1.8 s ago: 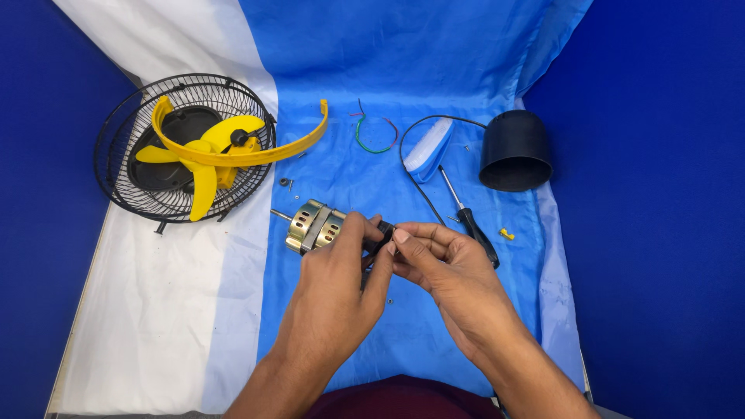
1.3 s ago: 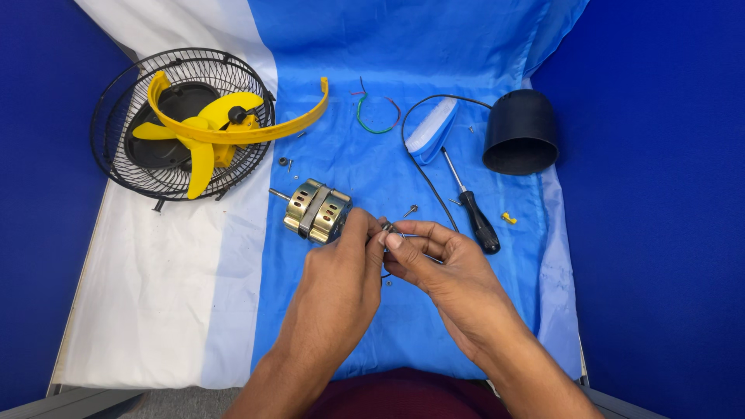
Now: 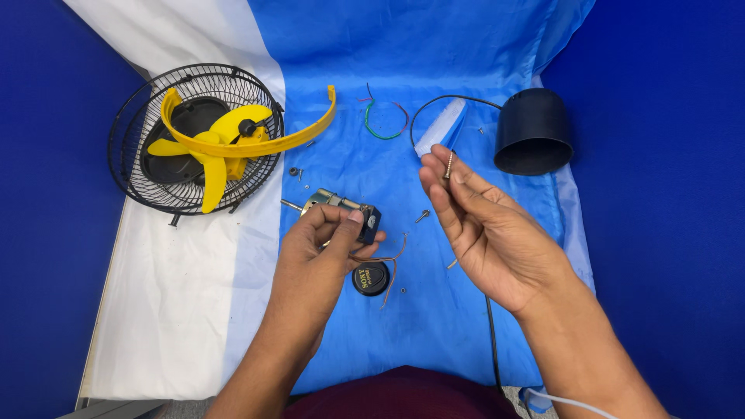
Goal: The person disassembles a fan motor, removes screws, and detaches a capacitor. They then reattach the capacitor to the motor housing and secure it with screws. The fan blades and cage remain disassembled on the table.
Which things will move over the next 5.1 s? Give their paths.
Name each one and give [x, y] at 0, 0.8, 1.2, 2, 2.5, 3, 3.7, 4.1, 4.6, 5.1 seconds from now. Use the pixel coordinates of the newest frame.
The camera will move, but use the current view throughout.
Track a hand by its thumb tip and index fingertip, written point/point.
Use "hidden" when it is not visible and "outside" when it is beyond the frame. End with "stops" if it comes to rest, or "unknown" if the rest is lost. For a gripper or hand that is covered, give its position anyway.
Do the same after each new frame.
black capacitor with wires: [368, 223] [338, 193] [342, 192] [345, 164] [376, 149] [422, 97] [470, 29] [484, 43] [521, 20] [568, 48]
silver screw: [449, 165] hidden hidden hidden hidden [419, 196] stops
silver screw: hidden hidden hidden [384, 152] [424, 152] [456, 116] [561, 47] [565, 53] [610, 40] [626, 52]
left hand: [355, 215]/[364, 223] [323, 186]/[335, 193] [327, 184]/[338, 192] [333, 159]/[339, 166] [385, 161]/[386, 165] [421, 134]/[427, 118] [502, 69]/outside [534, 105]/outside [566, 89]/outside [581, 114]/outside
right hand: [457, 174]/[433, 156] [335, 174]/[313, 154] [330, 155]/[319, 140] [380, 158]/[388, 157] [430, 159]/[421, 146] [470, 132]/[462, 118] [596, 61]/[545, 58] [601, 83]/[577, 54] [652, 60]/[646, 29] [660, 52]/[661, 32]

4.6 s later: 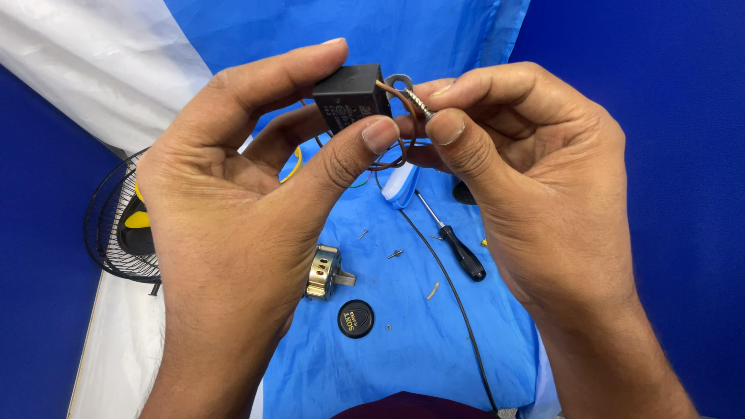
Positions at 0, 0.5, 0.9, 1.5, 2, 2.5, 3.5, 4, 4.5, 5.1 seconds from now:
black capacitor with wires: [352, 99] [388, 110] [391, 135] [391, 194] [427, 219] [416, 214] [351, 147] [349, 139] [346, 147] [344, 157]
brass-colored fan motor: [321, 272] [321, 272] [321, 272] [321, 272] [321, 272] [320, 258] [299, 112] [300, 98] [299, 91] [309, 103]
left hand: [386, 132]/[339, 47] [397, 144]/[363, 67] [392, 159]/[377, 98] [390, 216]/[382, 171] [320, 267]/[293, 241] [343, 269]/[301, 239] [262, 91]/[302, 88] [264, 79]/[279, 68] [256, 75]/[280, 55] [261, 82]/[314, 76]
right hand: [441, 112]/[437, 96] [444, 107]/[445, 96] [427, 132]/[411, 109] [409, 182]/[399, 172] [432, 213]/[426, 208] [421, 207]/[414, 204] [368, 128]/[350, 128] [369, 116]/[357, 116] [369, 123]/[359, 121] [369, 130]/[359, 130]

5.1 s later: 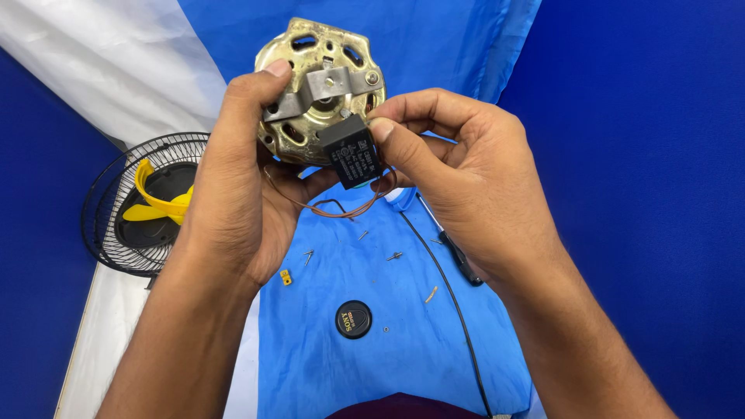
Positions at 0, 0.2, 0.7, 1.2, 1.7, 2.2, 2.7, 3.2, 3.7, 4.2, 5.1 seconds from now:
black capacitor with wires: [352, 152] [353, 154] [348, 163] [334, 157] [334, 150] [331, 171] [348, 231] [352, 202] [347, 183] [347, 182] [353, 240]
brass-colored fan motor: [320, 93] [335, 106] [339, 130] [323, 128] [319, 123] [316, 149] [337, 214] [339, 180] [329, 158] [326, 158] [342, 226]
black-handled screwdriver: [448, 243] [448, 243] [448, 243] [448, 243] [455, 237] [482, 150] [381, 166] [432, 94] [434, 82] [426, 81] hidden
left hand: [268, 68]/[323, 66] [280, 82]/[310, 67] [348, 145]/[320, 100] [328, 137]/[313, 102] [336, 146]/[311, 100] [331, 168]/[310, 125] [350, 227]/[326, 191] [355, 200]/[324, 155] [351, 186]/[310, 132] [353, 185]/[308, 130] [352, 237]/[329, 210]
right hand: [380, 124]/[369, 124] [380, 126]/[367, 130] [378, 138]/[373, 148] [427, 191]/[431, 188] [458, 266]/[473, 245] [513, 104]/[509, 80] [431, 113]/[434, 75] [512, 51]/[533, 2] [527, 44]/outside [512, 26]/outside [345, 147]/[348, 103]

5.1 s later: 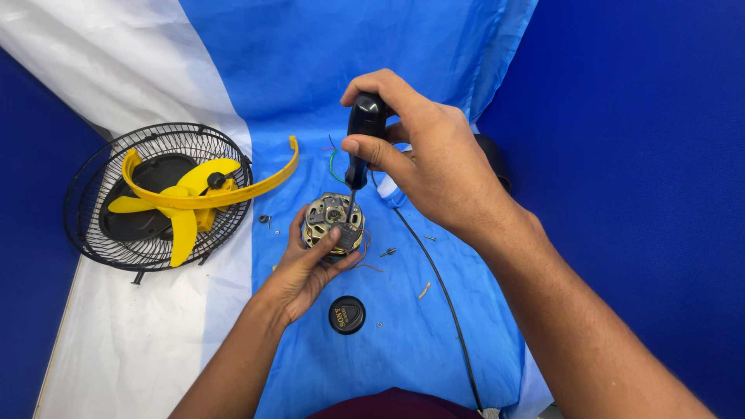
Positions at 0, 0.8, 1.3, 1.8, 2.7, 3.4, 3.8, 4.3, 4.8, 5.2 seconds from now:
black capacitor with wires: [343, 237] [353, 238] [373, 227] [373, 223] [377, 241] [386, 245] [389, 240] [386, 234] [395, 247] [394, 242]
brass-colored fan motor: [333, 223] [345, 224] [346, 215] [345, 213] [352, 221] [363, 222] [363, 219] [360, 218] [371, 224] [370, 221]
black-handled screwdriver: [360, 157] [388, 160] [385, 164] [392, 161] [387, 172] [407, 186] [414, 188] [416, 185] [419, 200] [420, 192]
left hand: [343, 235]/[317, 206] [358, 250]/[336, 211] [362, 244]/[342, 203] [365, 239]/[343, 205] [373, 247]/[346, 207] [377, 250]/[357, 212] [380, 246]/[357, 213] [380, 243]/[354, 213] [385, 254]/[359, 214] [387, 250]/[359, 213]
right hand: [346, 145]/[352, 99] [370, 135]/[386, 113] [397, 170]/[401, 141] [417, 168]/[405, 137] [417, 178]/[395, 152] [445, 189]/[444, 162] [442, 214]/[423, 173] [440, 200]/[461, 171] [432, 193]/[457, 161] [434, 177]/[472, 160]

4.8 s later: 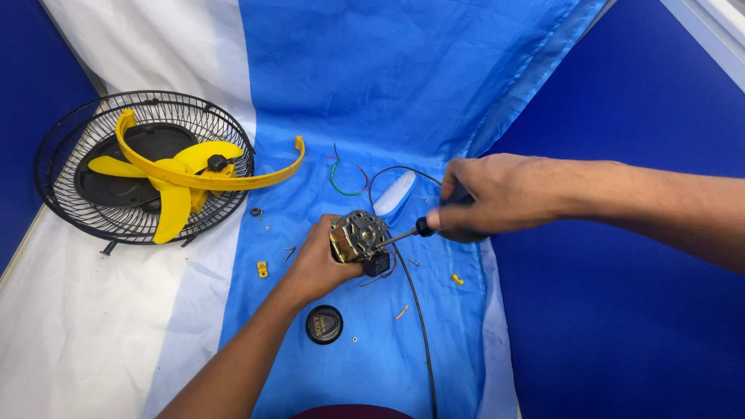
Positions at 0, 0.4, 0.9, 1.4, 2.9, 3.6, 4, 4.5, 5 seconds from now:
black capacitor with wires: [376, 263] [376, 259] [380, 262] [381, 264] [383, 270] [378, 263] [372, 262] [367, 253] [362, 255]
right hand: [436, 221]/[459, 197] [440, 207]/[473, 199] [439, 198]/[471, 210] [440, 202]/[472, 206] [451, 252]/[457, 206] [453, 243]/[425, 220] [433, 217]/[450, 235] [440, 215]/[442, 225] [443, 228]/[420, 210]

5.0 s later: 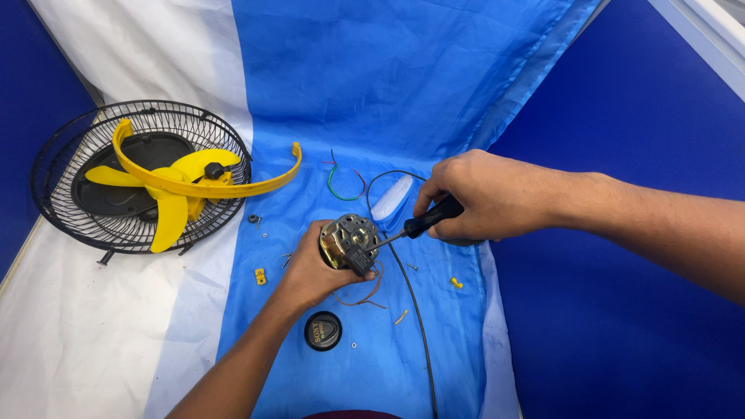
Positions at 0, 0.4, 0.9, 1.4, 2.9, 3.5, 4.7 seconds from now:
black capacitor with wires: [359, 260] [349, 238] [362, 263] [309, 221] [321, 231] stops
brass-colored fan motor: [349, 242] [343, 240] [350, 253] [317, 227] [327, 236] stops
black-handled screwdriver: [419, 225] [416, 219] [414, 237] [375, 203] [407, 239] [406, 249] [397, 229]
left hand: [374, 274]/[344, 228] [348, 249]/[340, 227] [364, 286]/[339, 234] [348, 250]/[310, 221] [354, 265]/[326, 229] stops
right hand: [438, 234]/[415, 215] [426, 231]/[410, 207] [428, 249]/[412, 232] [394, 211]/[372, 196] [413, 229]/[425, 245] [410, 245]/[415, 242] [407, 236]/[397, 212]

